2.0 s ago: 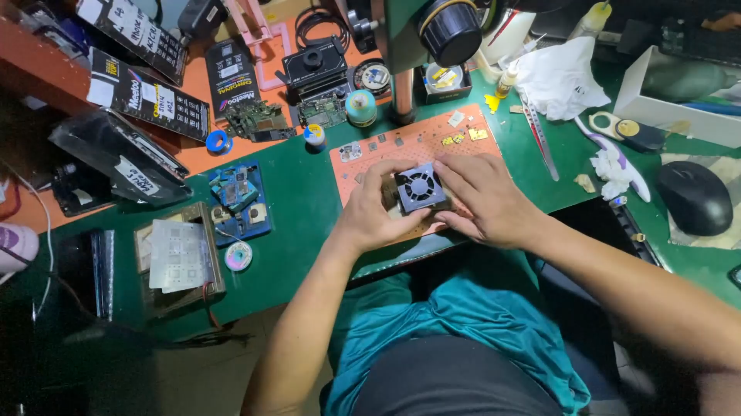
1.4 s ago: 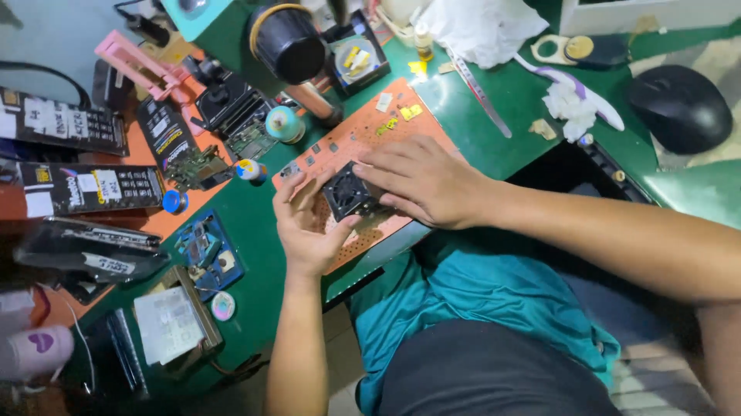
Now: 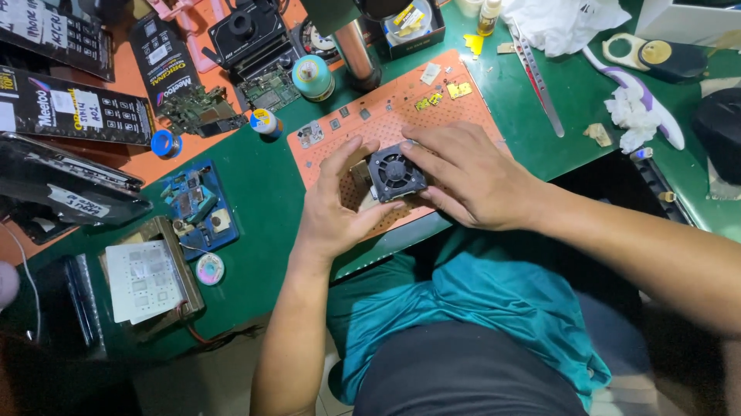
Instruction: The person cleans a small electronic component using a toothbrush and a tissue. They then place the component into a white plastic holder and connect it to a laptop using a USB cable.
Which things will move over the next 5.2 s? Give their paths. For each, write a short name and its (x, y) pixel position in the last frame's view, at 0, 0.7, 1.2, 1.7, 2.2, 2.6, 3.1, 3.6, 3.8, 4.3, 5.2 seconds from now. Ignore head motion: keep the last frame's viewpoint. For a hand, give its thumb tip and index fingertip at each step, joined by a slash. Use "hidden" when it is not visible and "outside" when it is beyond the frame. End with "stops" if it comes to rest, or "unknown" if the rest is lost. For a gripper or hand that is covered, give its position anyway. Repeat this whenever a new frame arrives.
left hand: (402, 203)/(358, 137) (401, 200)/(353, 136) (397, 202)/(354, 136) (396, 202)/(356, 136) (395, 202)/(357, 136) (395, 203)/(358, 138) (394, 202)/(359, 138) (395, 202)/(358, 137) (396, 201)/(358, 136) (397, 204)/(360, 141) (387, 206)/(377, 169)

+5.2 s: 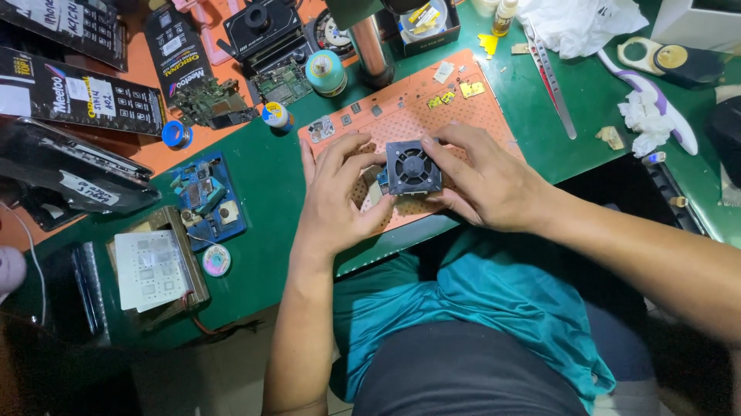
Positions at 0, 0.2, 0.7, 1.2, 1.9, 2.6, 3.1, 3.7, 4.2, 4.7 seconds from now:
small black cooling fan: (412, 168) (407, 173) (402, 179) (373, 173) (389, 176) (385, 172) (385, 171) (386, 183) (294, 187) (248, 188)
blue phone circuit board with metal shields: (383, 179) (389, 178) (403, 176) (417, 173) (426, 163) (406, 176) (404, 174) (402, 176) (316, 178) (280, 180)
left hand: (394, 200)/(385, 163) (389, 203)/(383, 164) (408, 207)/(390, 144) (390, 201)/(360, 146) (396, 205)/(374, 149) (394, 202)/(371, 141) (406, 203)/(379, 132) (416, 193)/(397, 150) (329, 195)/(301, 157) (275, 194)/(250, 159)
right hand: (434, 193)/(425, 141) (437, 192)/(421, 148) (427, 194)/(411, 151) (421, 191)/(411, 139) (427, 174)/(435, 101) (416, 188)/(391, 151) (415, 192)/(397, 143) (415, 197)/(393, 154) (413, 199)/(397, 154) (411, 204)/(400, 157)

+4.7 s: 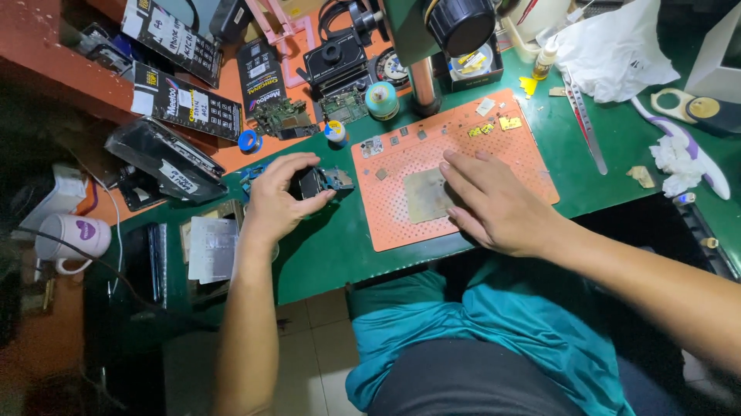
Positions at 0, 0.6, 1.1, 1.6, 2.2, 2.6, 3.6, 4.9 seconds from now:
small black cooling fan: (309, 184) (306, 186) (326, 185) (318, 191) (323, 191) hidden hidden hidden
left hand: (330, 192)/(315, 161) (325, 189)/(322, 165) (338, 192)/(342, 166) (327, 199)/(330, 176) (337, 200)/(333, 182) (354, 209)/(348, 178) outside outside
right hand: (447, 211)/(441, 169) (445, 212)/(437, 170) (445, 212)/(435, 169) (447, 212)/(440, 172) (449, 219)/(439, 175) (444, 224)/(428, 185) outside outside

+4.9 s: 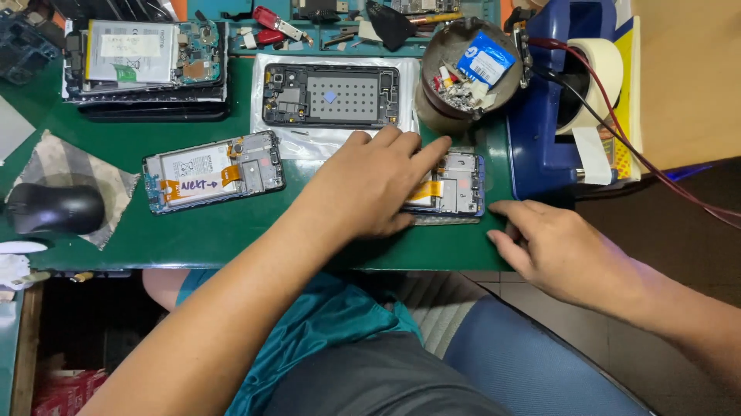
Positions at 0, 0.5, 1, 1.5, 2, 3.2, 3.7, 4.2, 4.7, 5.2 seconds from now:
opened phone with blue casing: (428, 185) (394, 194) (375, 200) (372, 199) (371, 197) (386, 183) stops
bubble wrap sleeve: (442, 218) (442, 218) (455, 200) (450, 208) (453, 203) (475, 175) stops
piece of masking tape: hidden hidden hidden hidden hidden (384, 227) (417, 222) (445, 197) (426, 212) (417, 220)
small black chip: hidden hidden hidden hidden hidden hidden hidden (459, 190) (436, 206) (431, 212)
left hand: (410, 223)/(445, 139) (371, 241)/(388, 161) (354, 239)/(378, 159) (354, 239)/(379, 157) (351, 237)/(376, 156) (393, 196)/(414, 166) (416, 235)/(438, 171) (390, 216)/(410, 166) (419, 220)/(418, 168) (417, 219)/(396, 148)
right hand: (494, 240)/(490, 209) (494, 215)/(483, 188) (471, 213)/(453, 189) (463, 251)/(413, 199) (477, 220)/(452, 201) (444, 236)/(434, 224) (449, 235)/(450, 222) (484, 182)/(484, 180) (461, 198)/(466, 184) (436, 221)/(436, 207)

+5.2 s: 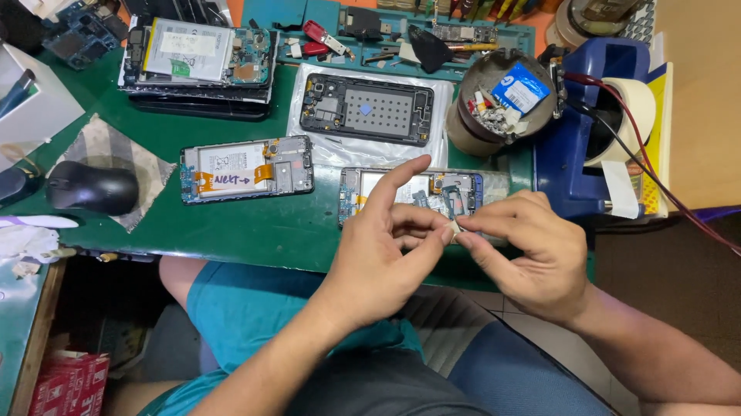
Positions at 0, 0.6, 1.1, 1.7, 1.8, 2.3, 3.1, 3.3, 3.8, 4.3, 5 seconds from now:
piece of masking tape: (455, 229) (436, 212) (430, 201) hidden hidden hidden (206, 314) hidden hidden hidden hidden
small black chip: (459, 226) (483, 214) (474, 224) (517, 201) (514, 204) (507, 214) outside outside outside outside outside
purple and white toothbrush: (31, 221) (31, 221) (31, 221) (31, 221) (31, 221) (31, 221) (31, 221) (31, 221) outside outside outside
left hand: (446, 232)/(430, 162) (420, 218)/(435, 211) (414, 202)/(434, 184) (401, 198)/(424, 168) (397, 199)/(421, 170) (387, 225)/(425, 175) outside outside outside outside outside
right hand: (462, 236)/(463, 223) (496, 211)/(491, 214) (486, 221)/(479, 231) (530, 203)/(526, 202) (528, 204)/(524, 208) (518, 211)/(515, 212) (84, 414)/outside outside outside outside outside

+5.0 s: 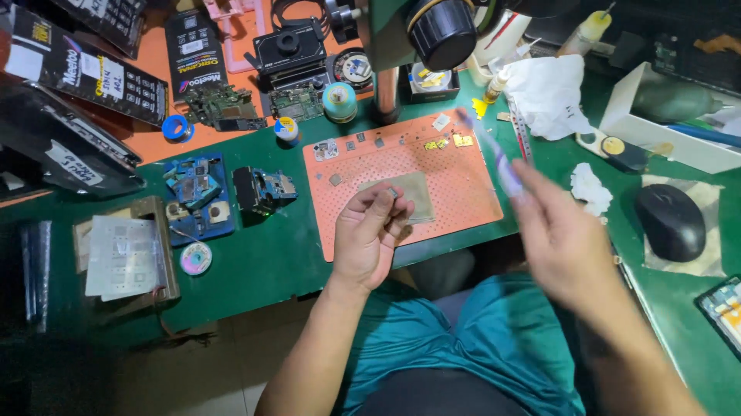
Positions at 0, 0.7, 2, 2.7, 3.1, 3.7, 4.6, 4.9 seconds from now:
small black chip: (391, 194) hidden hidden hidden (421, 195) (411, 230) (422, 221) (429, 224)
purple and white toothbrush: (500, 162) (451, 228) (450, 243) (453, 237) (450, 241) (480, 255) (471, 264) (456, 254)
left hand: (385, 197)/(389, 188) (421, 196)/(423, 189) (415, 203)/(405, 176) (428, 204)/(408, 167) (419, 196)/(399, 161) (409, 236)/(381, 163) (419, 225)/(366, 161) (428, 226)/(376, 163)
right hand: (523, 194)/(518, 164) (474, 275)/(468, 239) (474, 294)/(475, 260) (475, 283)/(477, 251) (474, 290)/(477, 257) (501, 301)/(505, 274) (493, 310)/(498, 283) (482, 297)/(482, 268)

